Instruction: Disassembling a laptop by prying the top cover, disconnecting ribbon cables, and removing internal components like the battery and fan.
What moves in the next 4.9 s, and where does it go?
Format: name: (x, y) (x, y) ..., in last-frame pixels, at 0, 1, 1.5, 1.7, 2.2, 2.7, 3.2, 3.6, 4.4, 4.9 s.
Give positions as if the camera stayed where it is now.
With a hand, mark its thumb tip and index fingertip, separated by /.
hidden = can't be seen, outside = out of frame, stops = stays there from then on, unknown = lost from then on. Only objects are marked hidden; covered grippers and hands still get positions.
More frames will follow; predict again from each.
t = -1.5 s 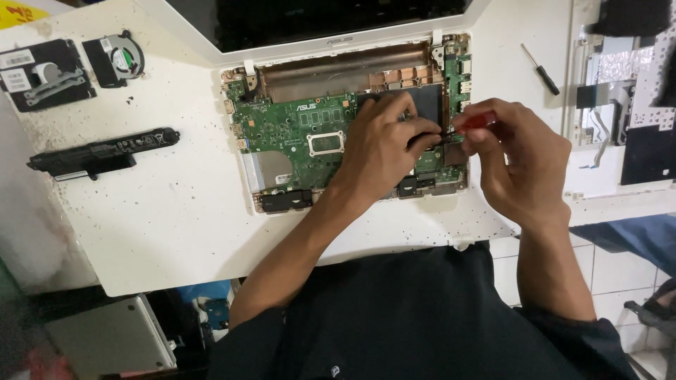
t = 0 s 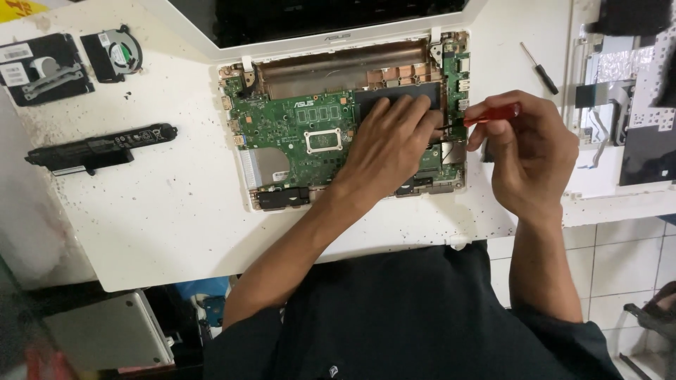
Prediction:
red-handled screwdriver: (484, 117) (557, 138) (507, 117) (507, 116) (504, 125) stops
left hand: (426, 131)/(433, 116) (391, 147)/(394, 148) (403, 165)/(409, 163) (398, 169)/(405, 168) (393, 170)/(403, 172) (384, 196)/(401, 194) (314, 226)/(311, 228) (209, 226)/(214, 183) (115, 244)/(95, 238) (114, 246)/(87, 247)
right hand: (496, 121)/(491, 105) (573, 111)/(579, 104) (490, 113)/(507, 103) (493, 112)/(507, 105) (532, 110)/(531, 108) (394, 198)/(394, 194) (325, 225)/(325, 211) (250, 198)/(250, 197) (125, 239)/(123, 236) (106, 237)/(103, 235)

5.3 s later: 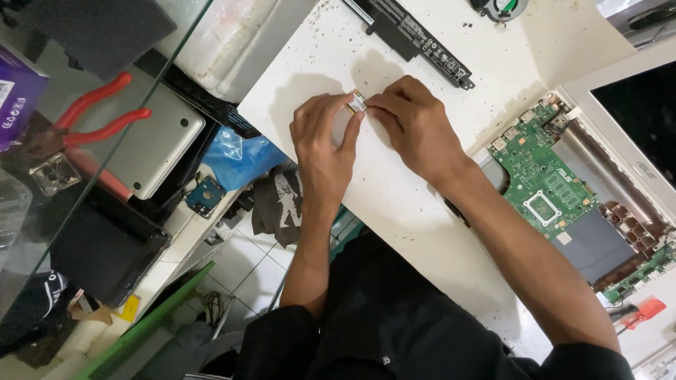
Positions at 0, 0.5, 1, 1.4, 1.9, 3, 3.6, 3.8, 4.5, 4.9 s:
small wireless card with white label: (357, 102) (365, 108) (362, 105) (346, 81) (336, 53) (344, 60) stops
left hand: (362, 115)/(355, 97) (385, 121)/(369, 93) (385, 110)/(366, 89) (369, 85)/(355, 64) (361, 60)/(346, 38) (595, 256)/(618, 235) (605, 259)/(626, 239) (601, 257)/(624, 238) (595, 256)/(613, 236) (587, 257)/(608, 237)
right hand: (374, 107)/(370, 105) (398, 122)/(392, 114) (401, 133)/(397, 123) (389, 132)/(384, 118) (393, 141)/(392, 125) (610, 268)/(646, 255) (614, 274)/(639, 262) (608, 269)/(631, 257) (601, 267)/(623, 255) (601, 269)/(619, 258)

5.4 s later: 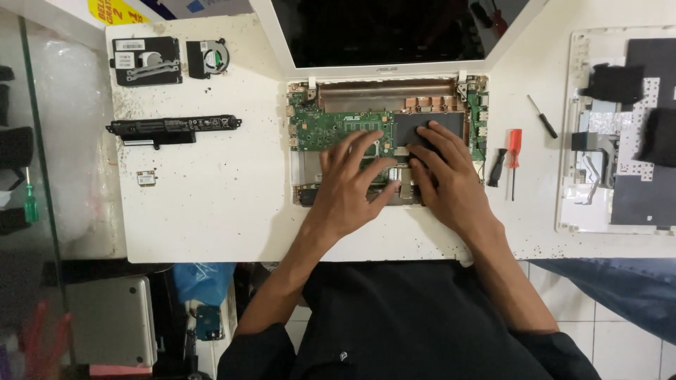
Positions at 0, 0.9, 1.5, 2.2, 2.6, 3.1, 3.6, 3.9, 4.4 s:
white flat ribbon cable: (398, 174) (412, 182) (414, 177) (413, 179) (414, 179) stops
left hand: (396, 184)/(394, 159) (405, 197)/(398, 170) (390, 191)/(396, 175) (387, 192)/(405, 179) (391, 191)/(401, 178) (390, 192)/(405, 179) (373, 190)/(387, 183) (372, 192)/(386, 186) (376, 194)/(390, 186)
right hand: (409, 161)/(406, 148) (406, 191)/(410, 168) (412, 187)/(413, 170) (411, 190)/(411, 169) (408, 191)/(409, 168) (410, 193)/(410, 168) (413, 189)/(408, 180) (408, 190)/(401, 183) (408, 190)/(399, 182)

